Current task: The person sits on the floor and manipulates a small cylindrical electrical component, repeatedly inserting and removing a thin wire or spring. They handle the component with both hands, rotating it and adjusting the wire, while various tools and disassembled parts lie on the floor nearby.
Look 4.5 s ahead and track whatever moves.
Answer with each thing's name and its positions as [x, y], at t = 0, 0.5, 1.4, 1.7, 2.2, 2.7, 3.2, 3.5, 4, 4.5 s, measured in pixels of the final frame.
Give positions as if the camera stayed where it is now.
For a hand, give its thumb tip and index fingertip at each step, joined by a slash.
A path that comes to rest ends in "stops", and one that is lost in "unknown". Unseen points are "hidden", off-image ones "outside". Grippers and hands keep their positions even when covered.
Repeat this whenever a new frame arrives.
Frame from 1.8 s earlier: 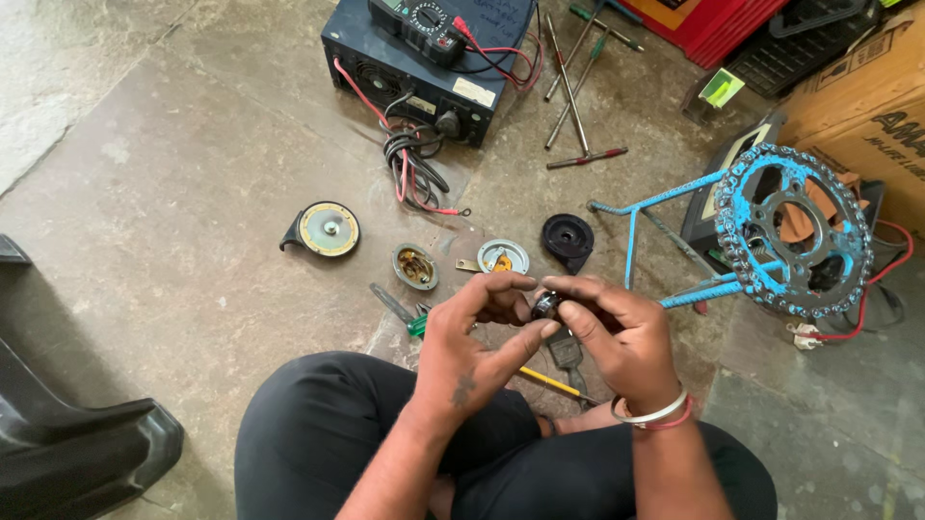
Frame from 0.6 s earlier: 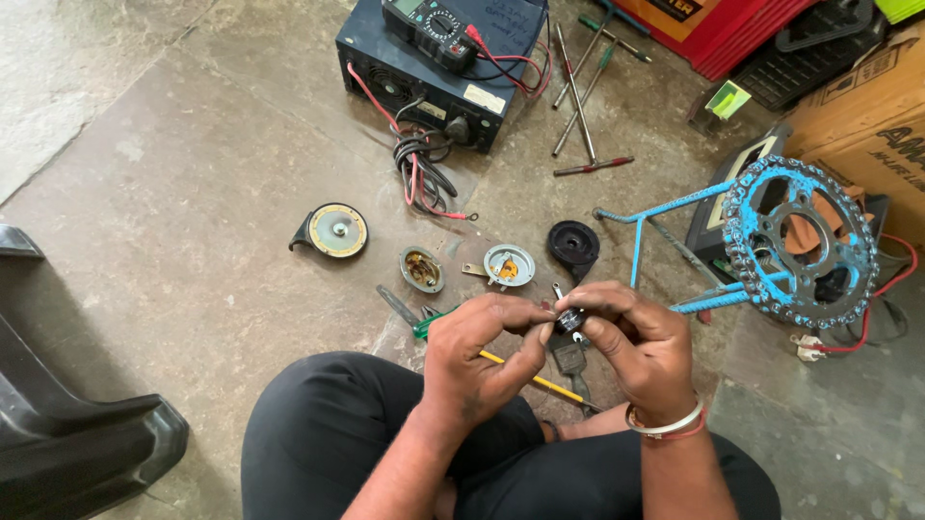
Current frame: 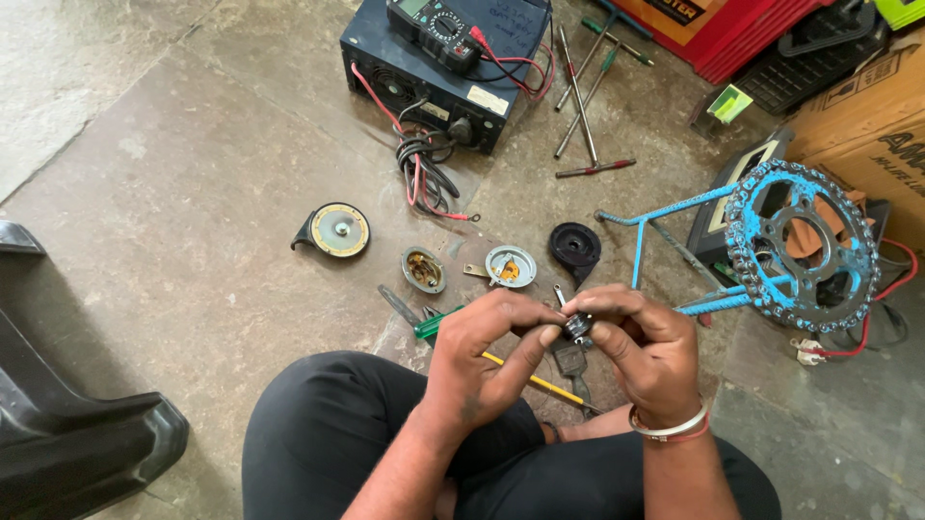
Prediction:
small black wire-wound spool: [577, 325] [561, 320] [545, 315] [535, 305] [516, 291] [486, 273] [463, 268] [464, 271] [473, 305] hidden
long thin curly wire: hidden hidden [569, 318] [566, 310] [579, 297] [614, 285] [669, 275] [645, 276] [615, 276] [602, 284]
left hand: [553, 333]/[554, 319] [555, 339]/[551, 300] [535, 321]/[532, 286] [523, 313]/[521, 280] [506, 301]/[503, 269] [480, 288]/[477, 255] [435, 267]/[462, 243] [432, 262]/[472, 248] [473, 273]/[495, 273] [552, 315]/[571, 308]
right hand: [589, 328]/[584, 309] [570, 340]/[582, 317] [570, 344]/[577, 303] [584, 335]/[596, 300] [635, 317]/[656, 286] [704, 305]/[732, 286] [731, 298]/[750, 279] [706, 298]/[723, 277] [673, 293]/[678, 266] [665, 298]/[669, 273]

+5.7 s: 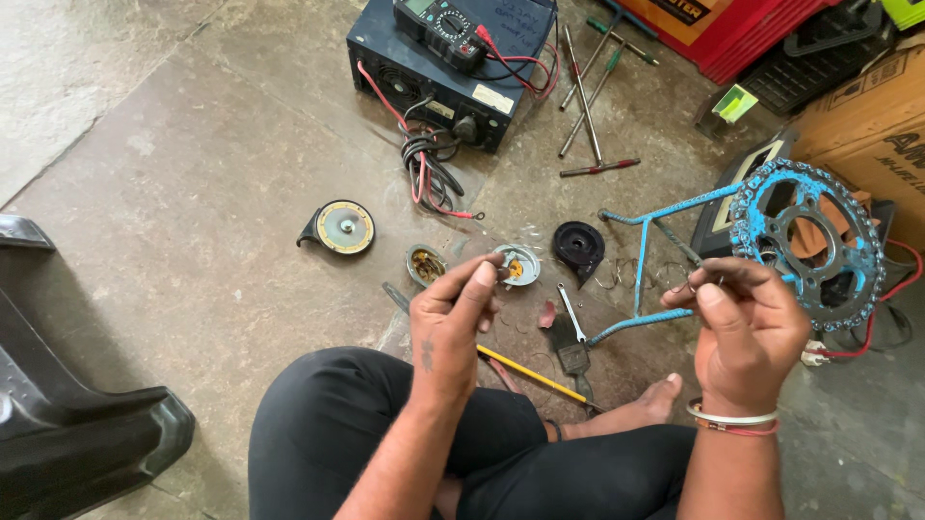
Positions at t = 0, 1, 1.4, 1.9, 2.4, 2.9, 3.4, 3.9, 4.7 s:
small black wire-wound spool: hidden [395, 276] [323, 273] hidden hidden hidden hidden hidden [510, 291]
long thin curly wire: [604, 274] [568, 256] [562, 262] hidden hidden hidden [540, 285] [531, 279] [557, 285]
small curl of silver wire: hidden hidden [283, 215] [279, 250] [276, 284] stops
left hand: [485, 274]/[497, 258] [375, 242]/[385, 229] [282, 240]/[295, 231] [419, 237]/[430, 238] [531, 304]/[520, 294] [522, 300]/[520, 294] [532, 292]/[528, 286] [502, 252]/[508, 249] [549, 295]/[543, 282]
right hand: [710, 290]/[708, 273] [758, 266]/[758, 258] [823, 284]/[823, 276] [636, 298]/[632, 287] [620, 300]/[617, 289] [584, 302]/[580, 293] [549, 291]/[546, 284] [564, 282]/[560, 278] [566, 273]/[567, 272]

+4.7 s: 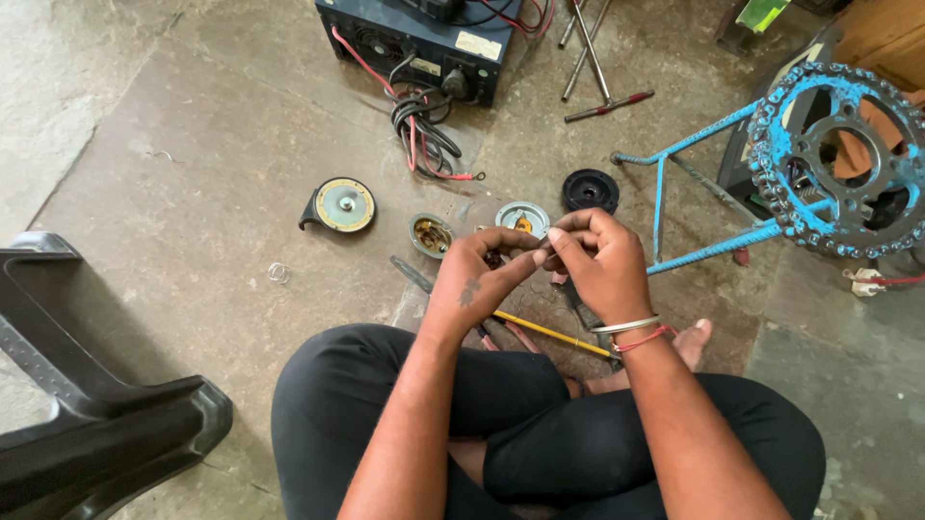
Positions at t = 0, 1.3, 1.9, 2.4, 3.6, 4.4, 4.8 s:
small black wire-wound spool: [496, 257] hidden hidden hidden hidden [537, 271] [528, 256]
long thin curly wire: [546, 246] [520, 252] [528, 248] [531, 251] hidden hidden hidden
left hand: [536, 257]/[531, 243] [513, 236]/[525, 245] [518, 243]/[526, 254] [521, 246]/[531, 252] [514, 245]/[519, 202] [514, 284]/[534, 257] [510, 254]/[533, 241]
right hand: [554, 231]/[556, 230] [527, 261]/[533, 218] [534, 256]/[532, 237] [543, 253]/[538, 244] [540, 254]/[545, 217] [531, 286]/[549, 241] [531, 276]/[553, 241]

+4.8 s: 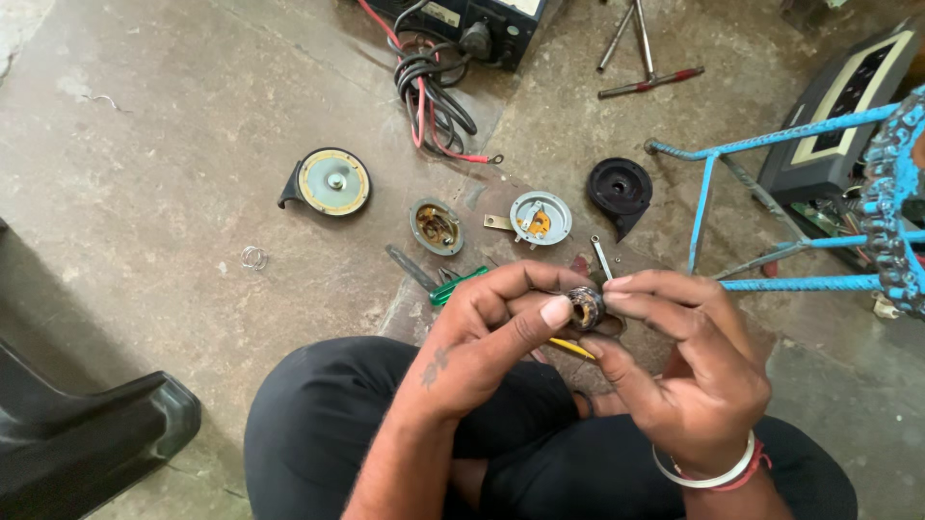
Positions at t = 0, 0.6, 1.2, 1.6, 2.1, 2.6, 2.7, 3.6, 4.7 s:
small black wire-wound spool: [584, 308] [591, 313] [598, 325] [599, 316] [607, 293] [608, 287] [608, 288] [606, 291] [607, 296]
left hand: [563, 305]/[587, 283] [562, 302]/[593, 314] [573, 330]/[591, 310] [577, 330]/[587, 301] [572, 309]/[586, 287] [593, 317]/[582, 283] [592, 316]/[581, 282] [591, 309]/[586, 279] [585, 316]/[597, 277]
right hand: [585, 335]/[623, 298] [598, 328]/[616, 288] [626, 313]/[616, 290] [625, 304]/[616, 289] [627, 292]/[605, 273] [636, 282]/[605, 262] [636, 282]/[605, 263] [632, 284]/[602, 294] [634, 286]/[606, 303]

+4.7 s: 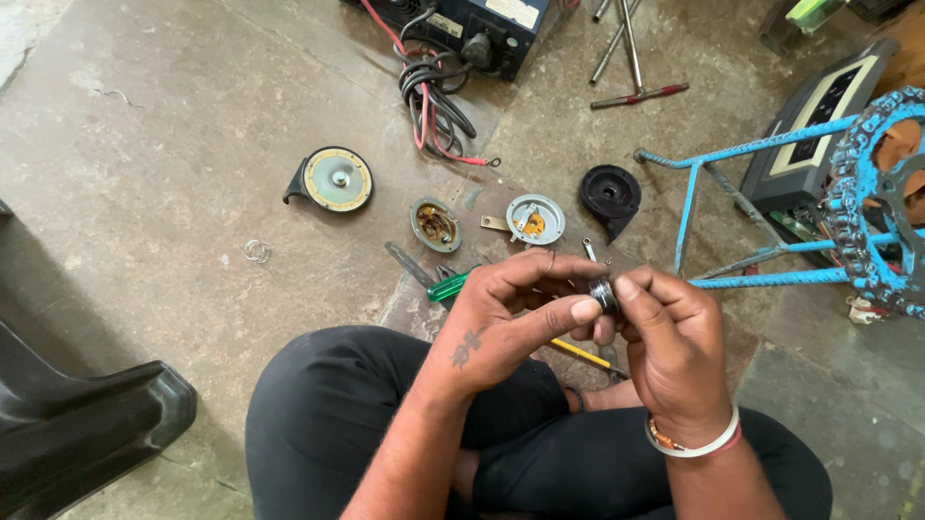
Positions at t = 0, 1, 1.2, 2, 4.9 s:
small black wire-wound spool: [604, 293] [593, 293] [594, 299] [588, 283] [466, 217]
left hand: [585, 311]/[595, 275] [575, 306]/[584, 253] [579, 316]/[591, 271] [577, 300]/[582, 259] [466, 236]/[462, 183]
right hand: [629, 285]/[602, 301] [583, 314]/[606, 266] [586, 322]/[609, 276] [616, 300]/[625, 277] unknown

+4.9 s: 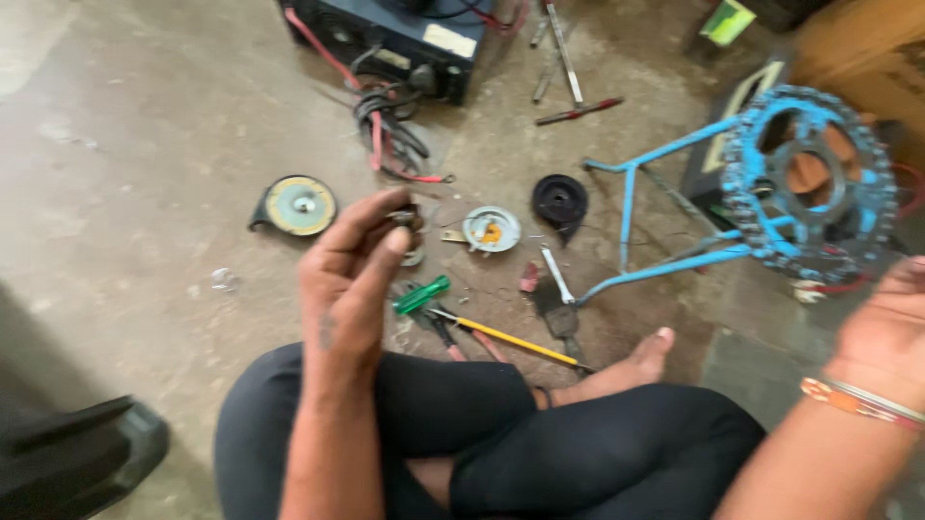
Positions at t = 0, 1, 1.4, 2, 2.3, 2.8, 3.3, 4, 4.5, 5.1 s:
small black wire-wound spool: [403, 224] [326, 197] [386, 216] [509, 274] [516, 269] [502, 251] [522, 260] [509, 251] [517, 250] [537, 273]
left hand: [403, 240]/[397, 195] [293, 211]/[324, 181] [364, 231]/[378, 187] [499, 297]/[509, 255] [510, 293]/[514, 251] [495, 259]/[502, 229] [516, 279]/[518, 240] [498, 265]/[501, 231] [513, 267]/[511, 233] [528, 284]/[528, 257]

